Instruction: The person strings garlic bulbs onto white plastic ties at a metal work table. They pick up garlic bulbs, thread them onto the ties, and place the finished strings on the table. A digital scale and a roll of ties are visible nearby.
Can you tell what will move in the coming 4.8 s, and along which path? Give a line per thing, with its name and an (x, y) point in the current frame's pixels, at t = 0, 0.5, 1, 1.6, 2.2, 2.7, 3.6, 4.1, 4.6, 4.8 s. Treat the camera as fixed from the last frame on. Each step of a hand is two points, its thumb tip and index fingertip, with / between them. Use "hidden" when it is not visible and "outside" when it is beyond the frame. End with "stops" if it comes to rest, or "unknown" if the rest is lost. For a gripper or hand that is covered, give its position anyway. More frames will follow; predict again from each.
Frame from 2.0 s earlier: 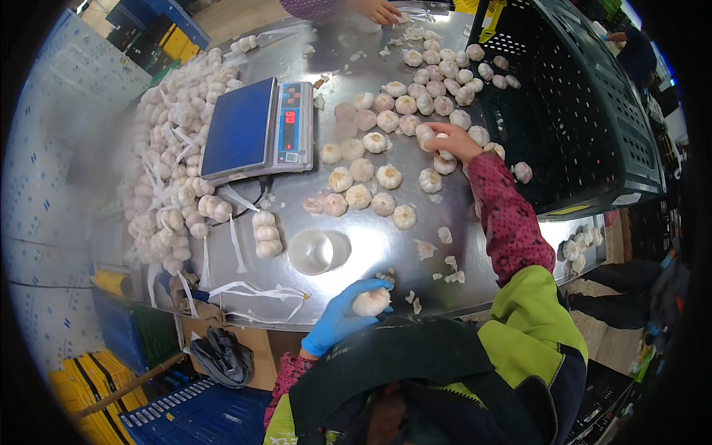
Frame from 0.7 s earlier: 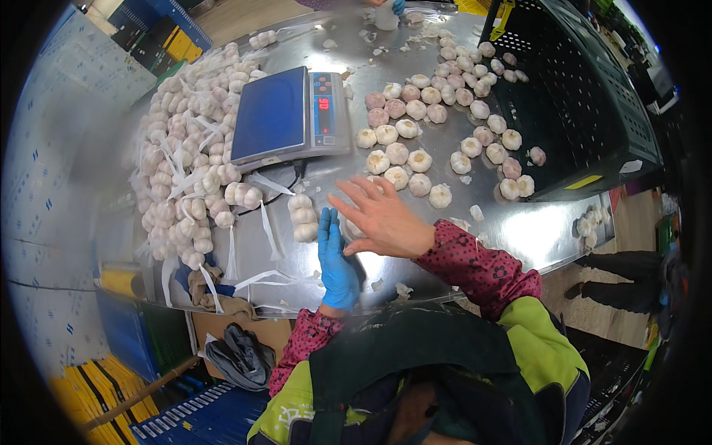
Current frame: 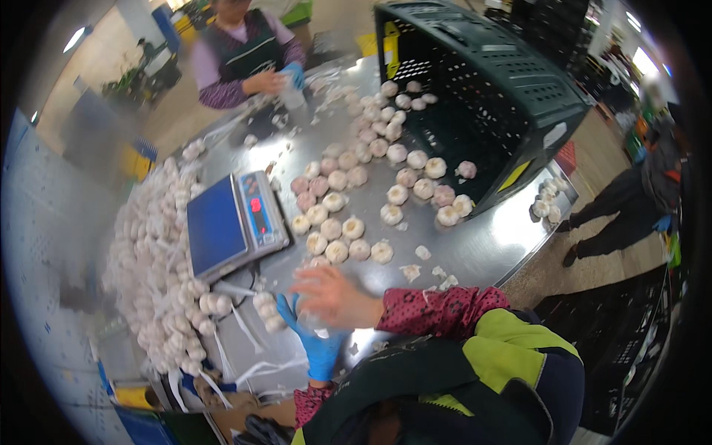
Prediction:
white plastic tube cup: (315, 316) (273, 303) (280, 294) stops
net sleeve of garlic bulbs: hidden (314, 314) (338, 287) (376, 274) (368, 298) (342, 300) (332, 307) (343, 302) (355, 322) (358, 333)
left hand: (315, 315)/(303, 301) (275, 310)/(268, 307) (347, 303)/(348, 310) (374, 307)/(377, 330) (385, 328)/(389, 339) (360, 319)/(375, 331) (336, 311)/(357, 316) (352, 316)/(353, 328) (344, 327)/(345, 317) (346, 333)/(345, 324)
right hand: (314, 314)/(303, 312) (316, 293)/(313, 288) (358, 348)/(360, 338) (419, 273)/(386, 269) (372, 249)/(342, 278) (350, 304)/(336, 297) (377, 343)/(382, 340) (378, 340)/(379, 337) (338, 309)/(348, 306) (333, 321)/(333, 326)

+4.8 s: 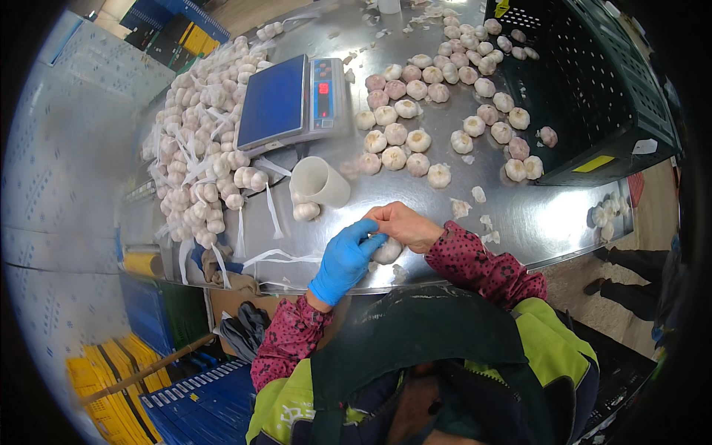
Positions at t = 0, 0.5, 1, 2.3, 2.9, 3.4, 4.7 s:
net sleeve of garlic bulbs: (386, 248) (383, 240) (379, 233) (237, 227) stops
net sleeve of garlic bulbs: (305, 207) (305, 207) (305, 207) (305, 207) (257, 199) (212, 207) hidden
empty white net sleeve: (289, 258) (289, 258) (289, 258) (289, 258) (289, 258) (327, 256) (453, 206)
left hand: (374, 244)/(377, 234) (353, 227)/(359, 223) (369, 231)/(368, 229) (267, 219)/(251, 209) (251, 207)/(249, 195) (315, 250)/(318, 241) (401, 239)/(410, 229)
right hand: (366, 227)/(364, 232) (373, 240)/(360, 220) (389, 212)/(396, 216) (378, 248)/(386, 249) (391, 250)/(397, 250) (354, 265)/(354, 259) (428, 249)/(431, 250)

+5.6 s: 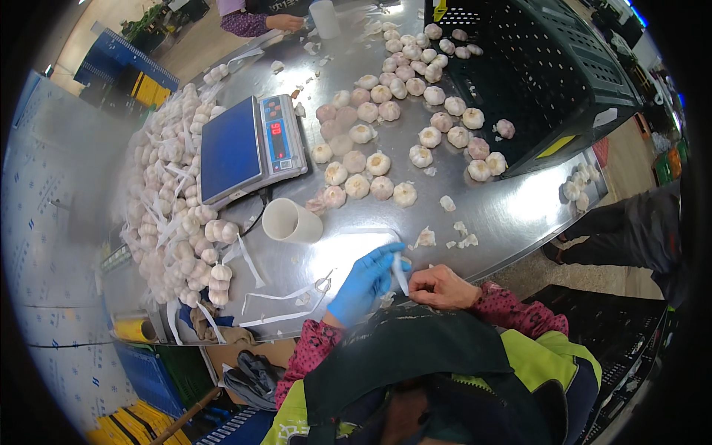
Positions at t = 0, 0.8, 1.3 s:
empty white net sleeve: (398, 270) (385, 258) (373, 238)
left hand: (388, 257)/(401, 251) (378, 259)/(369, 233) (347, 230)/(352, 235)
right hand: (415, 296)/(417, 294) (381, 244)/(381, 243) (393, 226)/(394, 228)

